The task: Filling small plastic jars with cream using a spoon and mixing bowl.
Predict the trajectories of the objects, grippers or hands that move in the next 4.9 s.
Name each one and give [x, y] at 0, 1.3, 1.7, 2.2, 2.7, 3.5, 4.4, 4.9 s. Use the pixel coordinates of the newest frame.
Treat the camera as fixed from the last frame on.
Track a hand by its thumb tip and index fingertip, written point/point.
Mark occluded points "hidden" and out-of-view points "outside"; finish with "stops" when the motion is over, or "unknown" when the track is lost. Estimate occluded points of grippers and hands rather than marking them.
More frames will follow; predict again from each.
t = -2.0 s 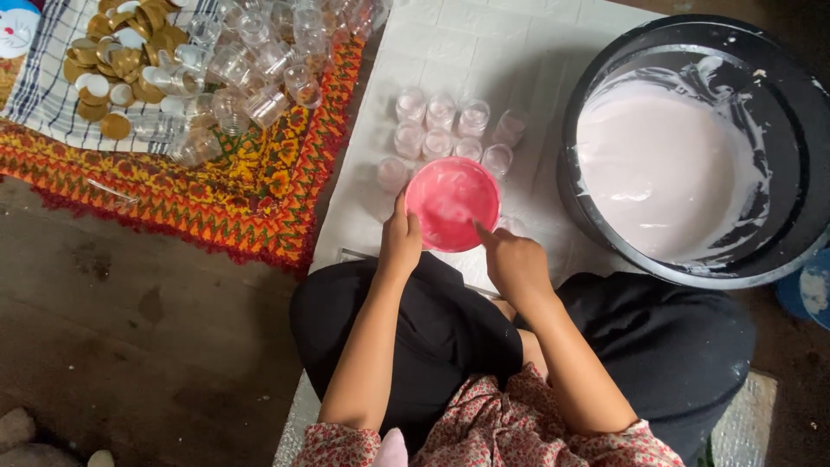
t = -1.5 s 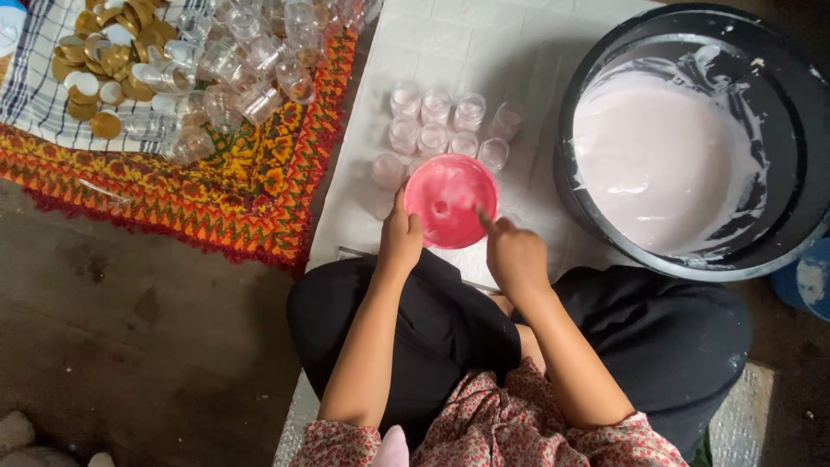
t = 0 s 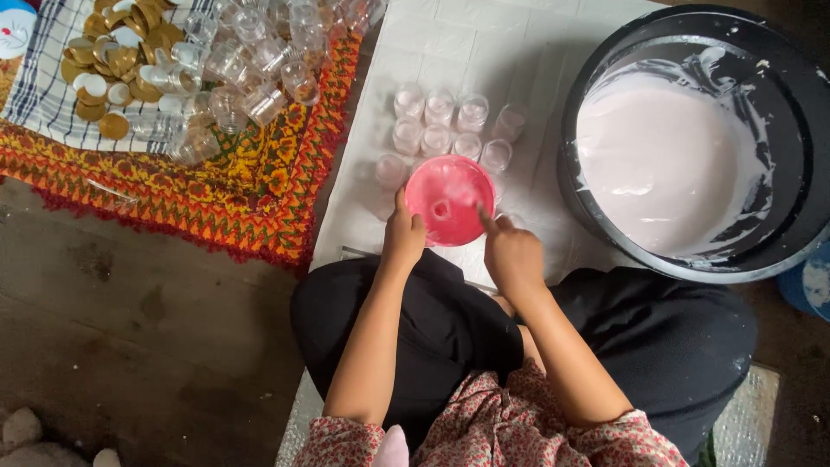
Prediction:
pink plastic spoon: [468, 198] [459, 206] [466, 183] [468, 192] [461, 210] [452, 221] [456, 218] [450, 225]
right hand: [495, 236]/[478, 208] [488, 228]/[472, 214] [493, 221]/[480, 197] [492, 227]/[478, 204] [489, 235]/[479, 226] [476, 242]/[477, 233] [476, 246]/[489, 245] [477, 246]/[485, 243]

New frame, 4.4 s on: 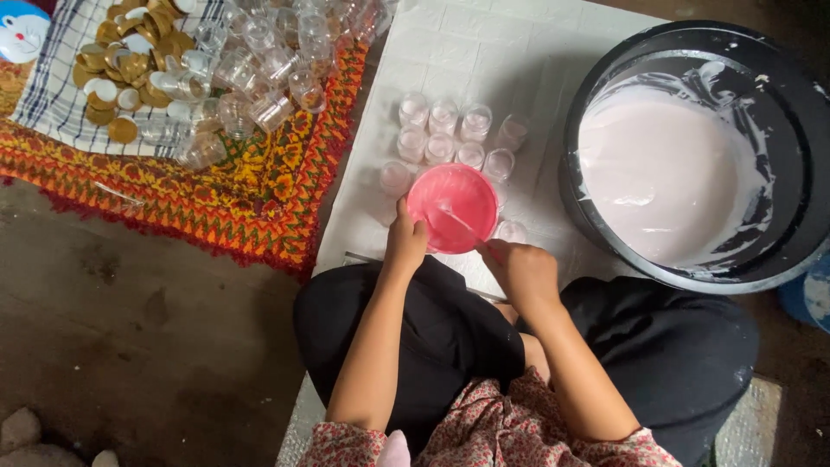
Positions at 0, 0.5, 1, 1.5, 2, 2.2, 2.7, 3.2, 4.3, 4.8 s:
pink plastic spoon: [459, 224] [453, 232] [455, 230] [457, 225] [457, 215] [455, 213] [457, 220] [462, 206] [469, 195] [466, 207]
right hand: [479, 252]/[492, 252] [480, 253]/[488, 250] [477, 251]/[483, 244] [479, 246]/[483, 238] [484, 233]/[486, 232] [479, 234]/[486, 236] [488, 242]/[492, 241] [488, 232]/[486, 227] [491, 227]/[480, 210] [488, 233]/[479, 220]

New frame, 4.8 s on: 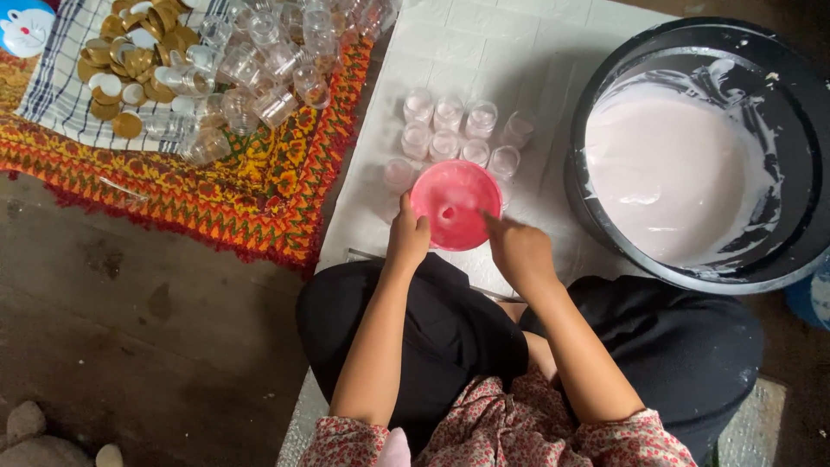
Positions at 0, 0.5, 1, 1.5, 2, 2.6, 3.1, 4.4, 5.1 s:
pink plastic funnel: [455, 205] [455, 205] [455, 206] [453, 204] [449, 200] [427, 186] [444, 198] [411, 187] [423, 193]
pink plastic spoon: [469, 204] [466, 213] [459, 219] [471, 194] [466, 207] [486, 183] [497, 175] [524, 163] [522, 163]
left hand: [422, 219]/[413, 192] [421, 219]/[413, 192] [419, 221]/[412, 193] [420, 221]/[412, 193] [422, 218]/[409, 192] [407, 213]/[391, 186] [409, 215]/[399, 189] [385, 217]/[371, 187] [394, 218]/[384, 189]
right hand: [491, 230]/[482, 217] [494, 235]/[478, 222] [485, 241]/[493, 242] [496, 231]/[484, 205] [492, 244]/[489, 226] [536, 221]/[534, 222] [549, 217]/[545, 218] [575, 211]/[566, 217] [572, 211]/[564, 217]

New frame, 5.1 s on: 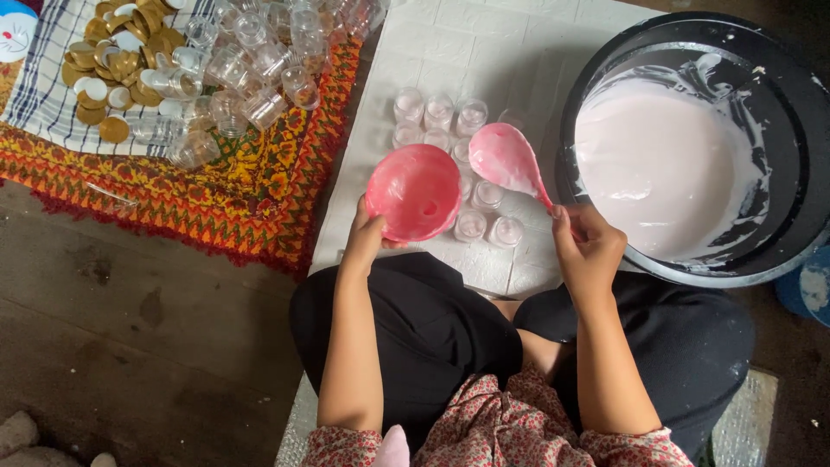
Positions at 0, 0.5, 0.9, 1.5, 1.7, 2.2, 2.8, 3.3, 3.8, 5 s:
pink plastic funnel: [414, 193] [414, 193] [422, 198] [424, 203] [420, 198] [422, 204] [415, 200] [401, 189] [408, 194] [423, 211]

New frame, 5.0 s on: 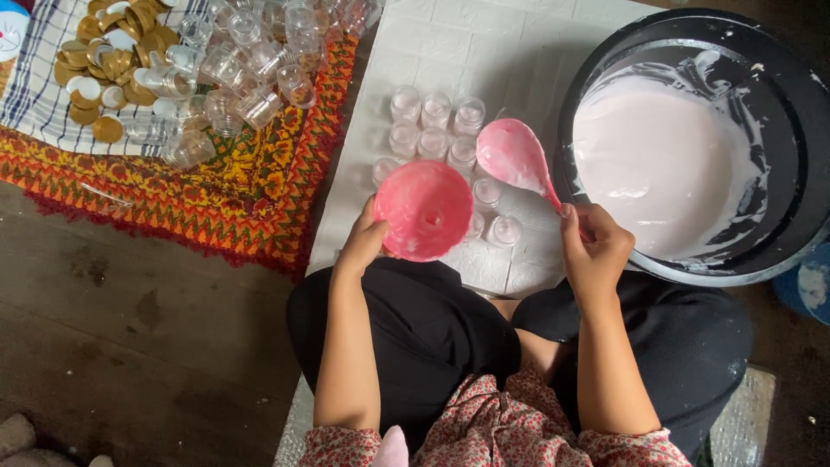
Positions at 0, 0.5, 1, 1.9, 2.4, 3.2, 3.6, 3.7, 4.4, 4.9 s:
pink plastic funnel: [423, 210] [387, 186] [349, 195] [380, 199] [378, 200] [382, 192] [388, 190] [387, 193] [377, 190] [379, 191]
pink plastic spoon: [517, 158] [518, 158] [516, 162] [522, 155] [543, 146] [804, 128] [678, 146] [665, 148] [606, 176] [659, 180]
left hand: [389, 225]/[384, 192] [362, 220]/[359, 191] [326, 227]/[315, 199] [365, 209]/[346, 202] [360, 220]/[352, 212] [362, 211]/[366, 204] [352, 201]/[352, 192] [349, 196]/[350, 193] [328, 186]/[340, 190] [328, 186]/[341, 191]
right hand: [571, 207]/[561, 214] [572, 207]/[562, 215] [569, 207]/[561, 217] [575, 205]/[565, 213] [595, 198]/[582, 206] [748, 209]/[731, 189] [649, 211]/[645, 189] [652, 197]/[648, 183] [625, 192]/[633, 187] [662, 208]/[659, 209]

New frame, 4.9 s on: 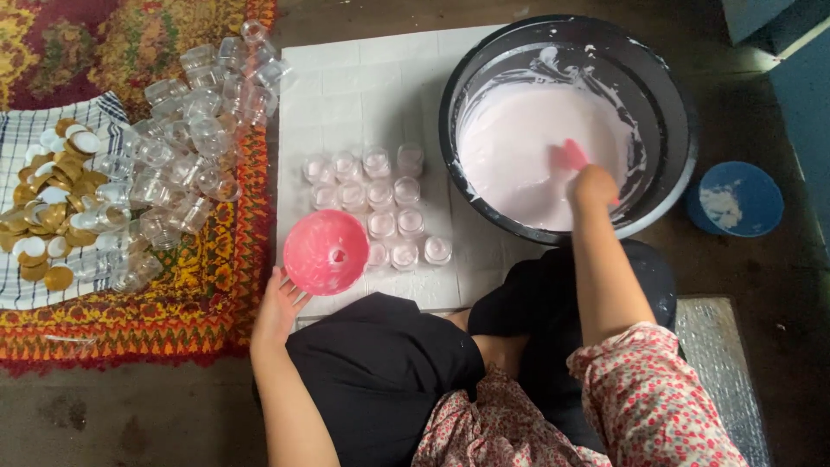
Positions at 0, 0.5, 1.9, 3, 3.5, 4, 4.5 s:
pink plastic funnel: [326, 252] [327, 259] [326, 260] [308, 261] stops
pink plastic spoon: [576, 157] [625, 150] [547, 216] [582, 175] [535, 212] [544, 215] [535, 145]
left hand: [273, 263]/[292, 263] [272, 269]/[288, 265] [281, 273]/[290, 262] [262, 273]/[276, 262] stops
right hand: [587, 181]/[587, 181] [628, 139]/[624, 162] [581, 221]/[571, 215] [587, 195]/[591, 196] [558, 207]/[555, 210] [574, 216]/[575, 222] [556, 161]/[560, 162]

